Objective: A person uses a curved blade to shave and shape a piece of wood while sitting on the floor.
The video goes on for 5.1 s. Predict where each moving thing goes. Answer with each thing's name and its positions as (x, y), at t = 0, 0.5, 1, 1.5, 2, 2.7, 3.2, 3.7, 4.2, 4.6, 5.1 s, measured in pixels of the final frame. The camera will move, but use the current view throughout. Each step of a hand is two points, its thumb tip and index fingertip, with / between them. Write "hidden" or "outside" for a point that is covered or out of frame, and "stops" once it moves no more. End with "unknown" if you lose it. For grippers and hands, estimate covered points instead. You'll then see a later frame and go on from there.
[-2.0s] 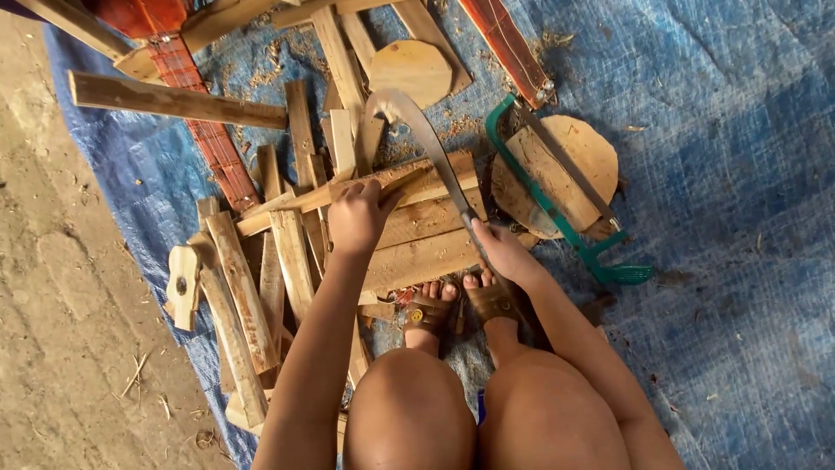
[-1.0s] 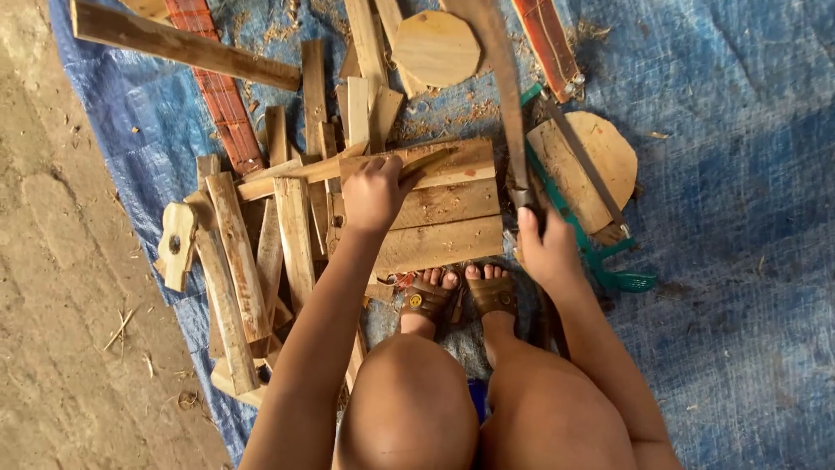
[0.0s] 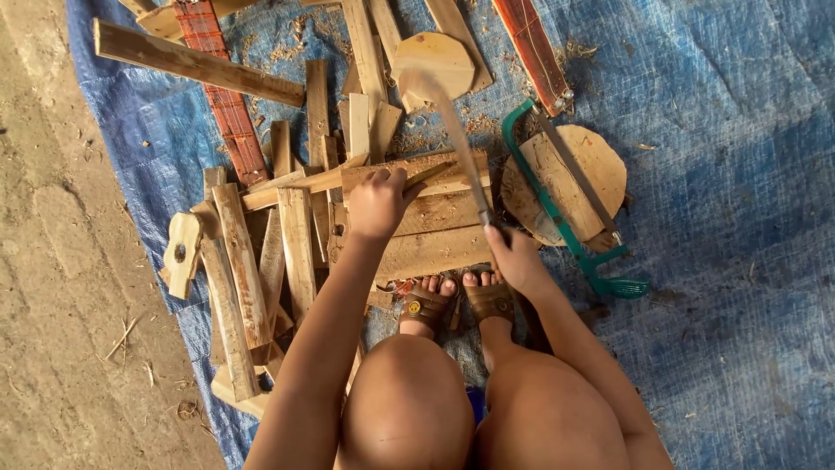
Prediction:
curved billhook blade with long handle: (475, 183) (460, 199) (461, 193) (454, 186) (460, 177) (450, 197) (453, 194) (480, 160) (451, 191) (459, 173) (447, 193)
thin round wooden disc: (417, 178) (407, 182) (402, 181) stops
left hand: (420, 188)/(397, 188) (412, 187)/(390, 187) (410, 188)/(385, 191) (412, 184)/(388, 185) (404, 182)/(380, 185) (403, 192)/(377, 194) (403, 190)/(380, 193) (405, 189)/(379, 192) (398, 192)/(374, 195) (403, 186)/(378, 192) (403, 178)/(378, 180)
right hand: (487, 229)/(489, 255) (475, 233)/(481, 250) (477, 224)/(474, 256) (476, 228)/(491, 242) (480, 216)/(479, 245) (464, 234)/(474, 257) (473, 227)/(472, 261) (491, 203)/(487, 234) (458, 229)/(479, 258) (474, 218)/(476, 247) (461, 232)/(479, 255)

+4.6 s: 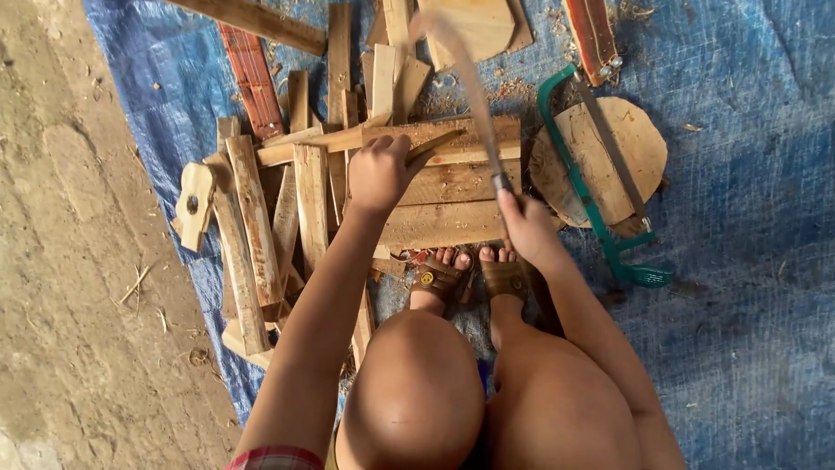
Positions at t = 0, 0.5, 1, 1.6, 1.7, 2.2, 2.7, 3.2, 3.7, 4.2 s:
curved billhook blade with long handle: (489, 144) (473, 165) (482, 142) (476, 162) (476, 161) (477, 160) (529, 109) (477, 157) stops
right hand: (501, 194)/(499, 225) (485, 208)/(501, 233) (489, 194)/(502, 213) (483, 204)/(498, 231) (489, 203)/(501, 229) (497, 194)/(493, 233) (532, 164)/(526, 194) (491, 197)/(503, 225) (495, 195)/(495, 229) (498, 192)/(494, 228)

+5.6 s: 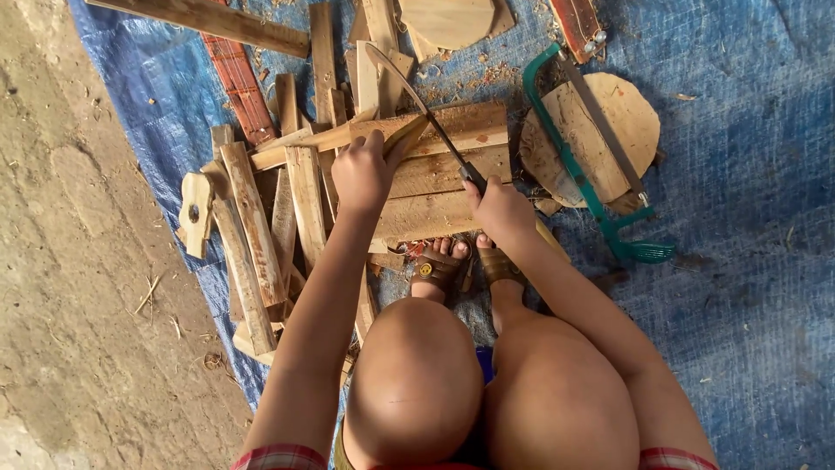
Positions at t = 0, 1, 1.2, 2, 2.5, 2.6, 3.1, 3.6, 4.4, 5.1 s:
curved billhook blade with long handle: (451, 148) (492, 119) (479, 123) (464, 140) (447, 157) (447, 156) (448, 158) (475, 159) stops
thin round wooden disc: (399, 141) (403, 142) (403, 143) (396, 152) (394, 154) (391, 153) (389, 151) (411, 161) (427, 161) (423, 166)
left hand: (408, 144)/(378, 155) (405, 146)/(375, 151) (406, 145)/(377, 151) (398, 154)/(367, 164) (404, 157)/(375, 167) (399, 158)/(370, 169) (397, 154)/(362, 164) (412, 153)/(378, 161) (437, 158)/(406, 163) (426, 174)/(398, 185)
right hand: (467, 186)/(493, 198) (502, 173)/(507, 199) (487, 170)/(494, 198) (482, 181)/(486, 213) (462, 202)/(478, 224) (462, 198)/(477, 222) (468, 193)/(472, 225) (498, 203)/(505, 222) (499, 203)/(513, 219) (502, 198)/(499, 236)

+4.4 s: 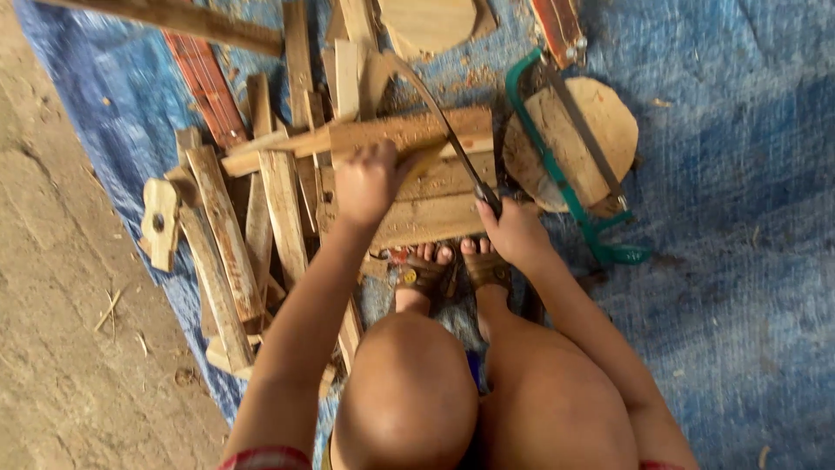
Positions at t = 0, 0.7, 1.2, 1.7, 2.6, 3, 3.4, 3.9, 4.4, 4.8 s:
curved billhook blade with long handle: (465, 159) (460, 160) (470, 161) (458, 161) (464, 160) (486, 132) (464, 164) (464, 164) (449, 162) (461, 167)
left hand: (420, 159)/(390, 164) (411, 176)/(382, 187) (422, 175)/(403, 183) (409, 176)/(381, 186) (416, 178)/(385, 187) (418, 177)/(386, 187) (420, 172)/(391, 182) (423, 172)/(392, 186) (419, 168)/(392, 187) (416, 179)/(384, 193)
right hand: (484, 204)/(498, 219) (487, 199)/(485, 237) (488, 205)/(503, 221) (478, 205)/(481, 232) (490, 196)/(483, 234) (495, 184)/(494, 208) (490, 207)/(500, 229) (484, 207)/(510, 213) (464, 210)/(492, 210) (480, 218)/(483, 238)

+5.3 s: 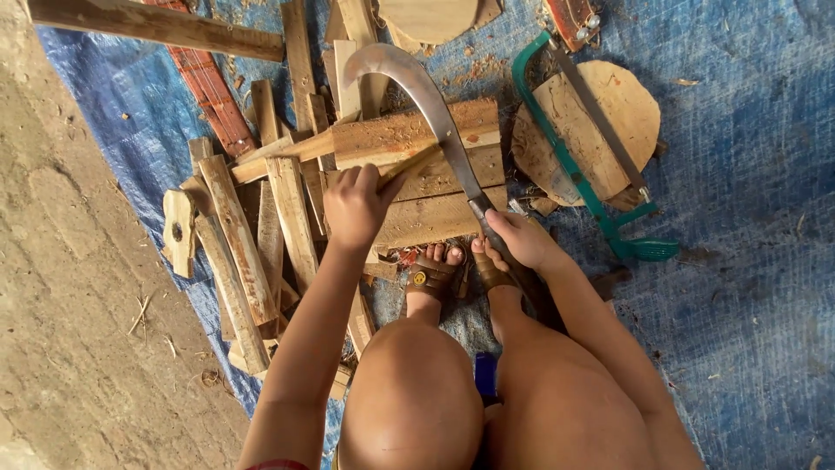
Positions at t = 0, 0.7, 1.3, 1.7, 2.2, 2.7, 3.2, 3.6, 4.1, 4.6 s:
curved billhook blade with long handle: (461, 166) (524, 106) (453, 152) (451, 150) (477, 152) (458, 171) (445, 168) (442, 172) (441, 173) (441, 156)
thin round wooden disc: (402, 168) (408, 162) (410, 162) (414, 159) (410, 170) (417, 173) (391, 176) (385, 178) (386, 179) (396, 163)
left hand: (404, 176)/(373, 189) (410, 173)/(377, 190) (416, 168)/(388, 189) (421, 168)/(398, 188) (407, 184)/(379, 190) (419, 182)/(396, 183) (395, 173)/(362, 187) (385, 184)/(350, 198) (382, 183)/(353, 196) (397, 171)/(369, 183)
right hand: (490, 209)/(485, 244) (543, 167)/(524, 190) (480, 194)/(505, 199) (473, 190)/(501, 194) (510, 192)/(510, 221) (488, 205)/(489, 247) (479, 202)/(479, 237) (473, 204)/(474, 242) (464, 209)/(467, 239) (456, 196)/(475, 225)

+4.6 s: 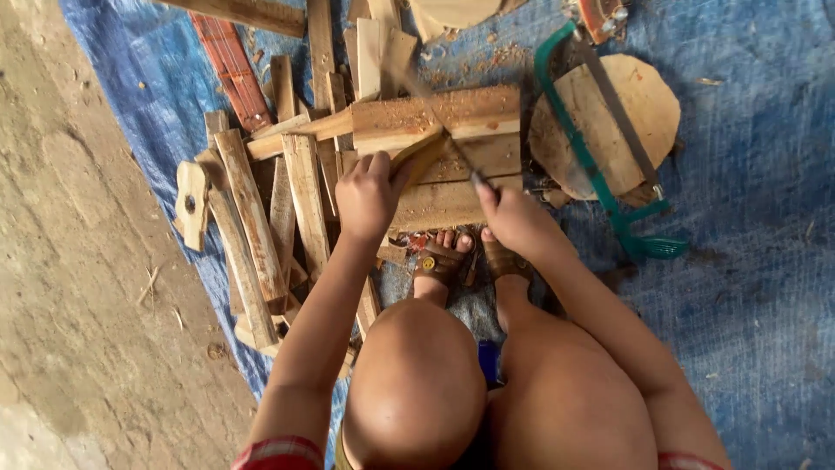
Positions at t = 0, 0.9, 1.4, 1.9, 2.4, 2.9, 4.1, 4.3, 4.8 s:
curved billhook blade with long handle: (458, 150) (468, 167) (514, 152) (494, 164) (462, 149) (467, 145) stops
thin round wooden disc: (412, 157) (429, 171) (417, 178) (430, 175) (427, 184) (433, 185) stops
left hand: (413, 164)/(385, 175) (438, 180)/(404, 186) (408, 186)/(383, 194) (419, 184)/(402, 194) (424, 189)/(403, 199) (427, 194)/(405, 201) stops
right hand: (471, 190)/(488, 220) (488, 201)/(491, 227) (527, 196)/(533, 198) (511, 214)/(536, 207) (475, 190)/(476, 150) (476, 169)/(470, 159) (476, 177)/(482, 181) (477, 182)/(483, 185) (479, 177)/(481, 176)

